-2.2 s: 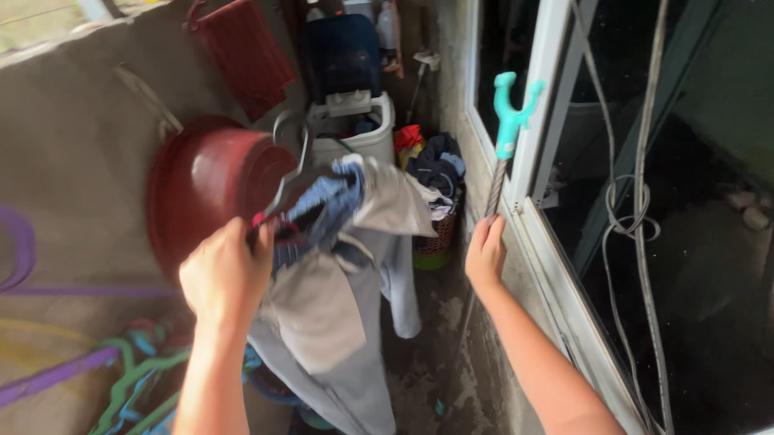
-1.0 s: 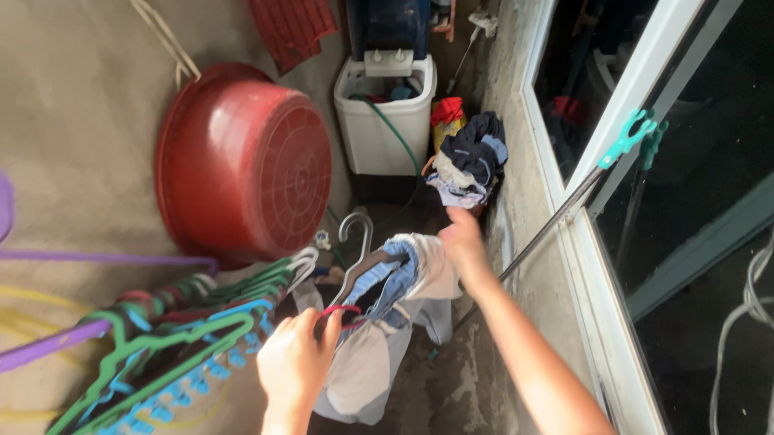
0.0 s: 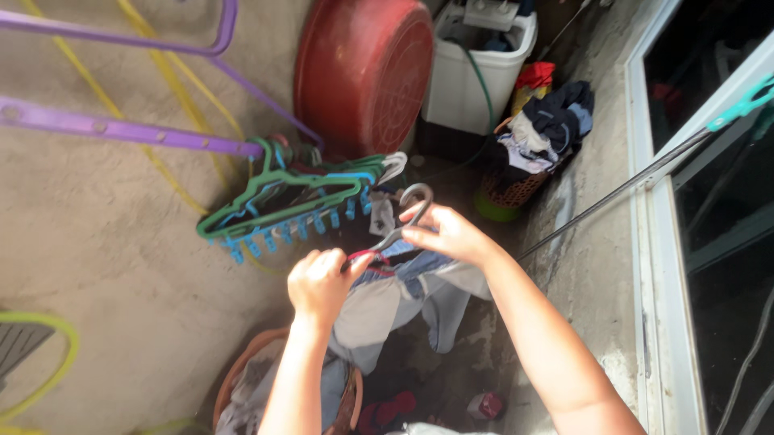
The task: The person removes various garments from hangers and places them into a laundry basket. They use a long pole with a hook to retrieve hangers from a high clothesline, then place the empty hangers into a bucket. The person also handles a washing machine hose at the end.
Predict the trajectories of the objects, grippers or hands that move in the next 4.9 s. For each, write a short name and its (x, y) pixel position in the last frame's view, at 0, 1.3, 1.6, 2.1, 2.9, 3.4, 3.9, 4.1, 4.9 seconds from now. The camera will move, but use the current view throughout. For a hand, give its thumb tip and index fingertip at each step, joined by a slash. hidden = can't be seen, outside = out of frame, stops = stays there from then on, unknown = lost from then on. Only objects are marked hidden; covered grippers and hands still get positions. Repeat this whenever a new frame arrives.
metal pole with teal hook: (611, 199) (611, 199) (611, 199) (611, 199) (611, 199) (597, 203) (582, 189) (525, 153) outside
inside-out blue jeans: (393, 302) (132, 326) (173, 368) (302, 389) (317, 361) hidden hidden hidden hidden
dark gray plastic hanger: (399, 236) hidden (320, 142) (284, 171) (300, 176) hidden hidden hidden hidden
left hand: (371, 255)/(340, 271) outside outside (263, 396)/(256, 398) (301, 281)/(298, 276) (526, 220)/(530, 222) (501, 237)/(503, 234) (492, 229)/(484, 213) outside

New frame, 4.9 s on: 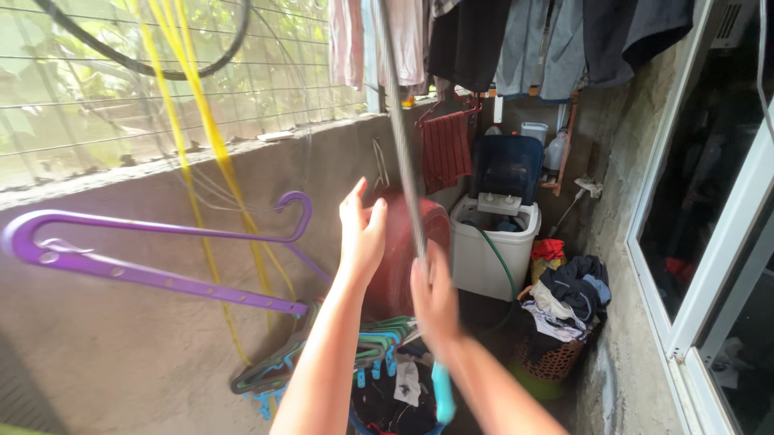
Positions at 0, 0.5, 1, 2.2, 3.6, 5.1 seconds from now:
metal pole with teal hook: (404, 169) (421, 124) (406, 109) (367, 118) (510, 188) (648, 384)
red and black jersey: hidden hidden hidden hidden (483, 35) (503, 310)
left hand: (383, 202)/(363, 178) (344, 225)/(331, 202) (343, 227)/(333, 206) (343, 238)/(336, 220) (382, 222)/(371, 205) (457, 252)/(439, 255)
right hand: (419, 271)/(426, 250) (431, 82)/(417, 74) (419, 31)/(405, 33) (386, 26)/(371, 47) (492, 212)/(492, 223) (642, 372)/(652, 381)

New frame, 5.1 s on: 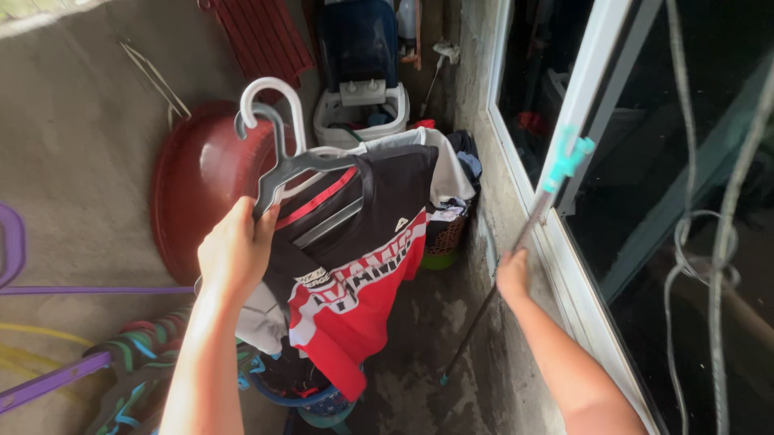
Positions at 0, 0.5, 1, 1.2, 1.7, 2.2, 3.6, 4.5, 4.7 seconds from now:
metal pole with teal hook: (513, 254) (532, 249) (454, 348) stops
red and black jersey: (357, 260) (372, 277) (351, 298) (269, 365) outside outside outside outside outside
light gray garment: (445, 169) (442, 192) (455, 210) (401, 251) outside outside outside outside outside
dark gray plastic hanger: (288, 169) (301, 208) (271, 220) (120, 271) outside outside outside outside outside
white plastic hanger: (308, 155) (321, 192) (296, 202) (162, 253) outside outside outside outside outside
left hand: (275, 208)/(254, 218) (295, 240)/(276, 244) (258, 265)/(236, 274) (109, 330)/(66, 335) outside outside outside outside outside
right hand: (507, 247)/(515, 250) (528, 238)/(540, 239) (454, 196)/(420, 186) (355, 239)/(347, 222) outside outside outside outside outside

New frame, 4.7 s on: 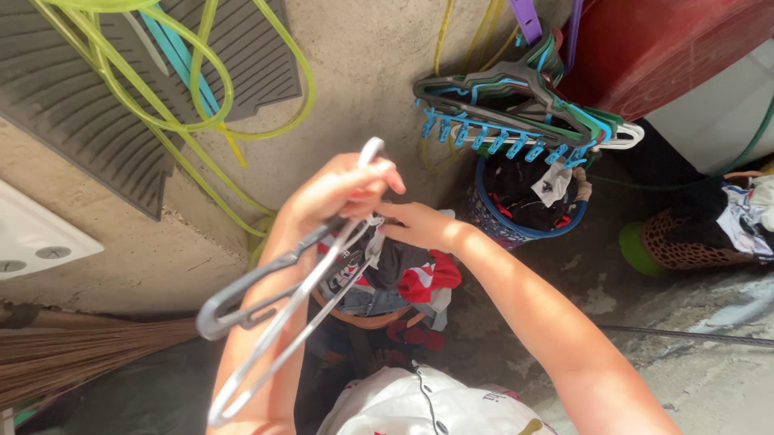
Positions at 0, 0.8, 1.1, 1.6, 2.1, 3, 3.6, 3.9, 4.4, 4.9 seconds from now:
red and black jersey: (405, 268) (401, 265) (402, 266) (405, 260) (409, 280) (383, 258) (384, 270) stops
light gray garment: (381, 239) (385, 236) (390, 225) (413, 206) (410, 257) (403, 228) (409, 269) stops
dark gray plastic hanger: (284, 272) (257, 284) (277, 299) (276, 305) (328, 279) (318, 299) (400, 254) (405, 242) (377, 213) (394, 197)
white plastic hanger: (308, 296) (301, 309) (331, 302) (338, 287) (338, 251) (314, 245) (391, 239) (469, 216) (566, 126) (501, 136)
left hand: (383, 168)/(393, 189) (345, 167)/(354, 196) (359, 177)/(366, 209) (349, 196)/(352, 224) (382, 205)/(380, 212) (339, 226)/(339, 228) (388, 200)/(376, 180) (430, 190)/(424, 188) (418, 167)/(420, 160) (425, 133)/(423, 134)
right hand: (382, 234)/(364, 212) (395, 210)/(409, 204) (397, 204)/(403, 204) (422, 175)/(426, 186) (368, 224)/(369, 225) (377, 292)/(375, 278) (422, 273)/(411, 252) (507, 217)/(490, 214) (618, 141)/(602, 124) (523, 163)/(495, 168)

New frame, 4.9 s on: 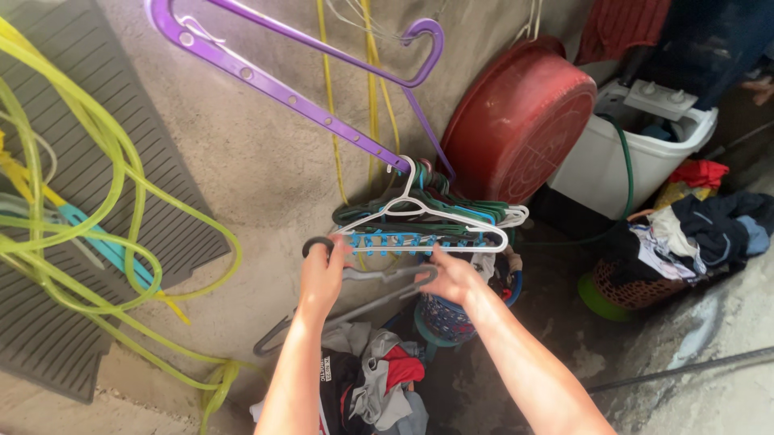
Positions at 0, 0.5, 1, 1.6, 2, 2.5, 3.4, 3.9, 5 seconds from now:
metal pole with teal hook: (689, 369) (689, 369) (689, 369) (689, 369) (752, 371) (603, 314) (535, 80) outside outside
dark gray plastic hanger: (345, 302) (410, 211) (367, 220) stops
white plastic hanger: (414, 225) (410, 244) stops
left hand: (339, 243)/(341, 243) (368, 222)/(356, 206) (351, 237)/(345, 220) (590, 283)/(593, 272) (607, 320)/(610, 311) (566, 303)/(568, 301) (560, 97)/(552, 61) (509, 132)/(506, 92) (477, 149)/(476, 114)
right hand: (441, 241)/(422, 251) (478, 219)/(467, 220) (444, 236)/(433, 237) (724, 310)/(722, 306) outside (631, 304)/(635, 309) (517, 231)/(534, 210) outside outside

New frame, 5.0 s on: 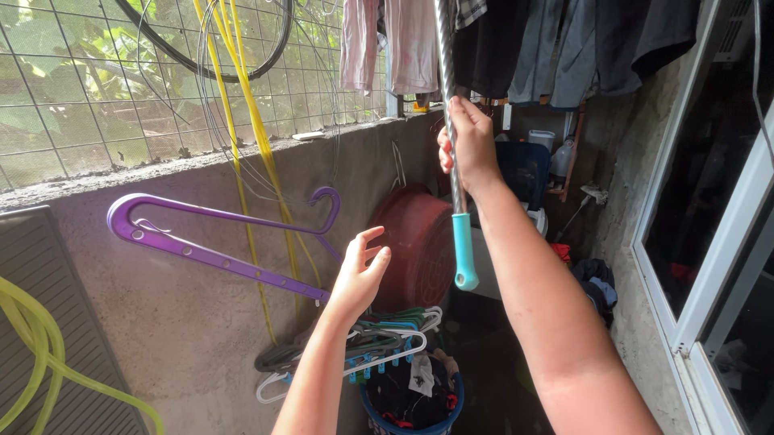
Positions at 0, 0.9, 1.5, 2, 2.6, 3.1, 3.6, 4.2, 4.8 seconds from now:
metal pole with teal hook: (451, 121) (472, 97) (489, 154) (483, 290) (589, 376) (672, 386) (675, 386) (572, 395) (572, 395)
lavender top: hidden hidden outside (461, 270) (501, 309) (560, 345) (567, 375) (483, 393) outside
green plastic hanger: hidden hidden hidden (473, 139) (484, 224) (547, 289) (554, 316) (479, 351) (355, 395)
left hand: (388, 252)/(382, 229) (390, 248)/(383, 226) (426, 233)/(424, 216) (410, 175)/(382, 144) (466, 233)/(448, 242) (522, 300)/(504, 306) (527, 327)/(513, 329) (457, 368)/(450, 360) outside
right hand: (455, 97)/(444, 116) (471, 70)/(456, 84) (473, 234)/(473, 220) (472, 300)/(468, 292) (577, 349)/(580, 346) (668, 369)/(677, 377) (672, 368)/(698, 380) (506, 354)/(495, 336) (435, 355)/(427, 355)

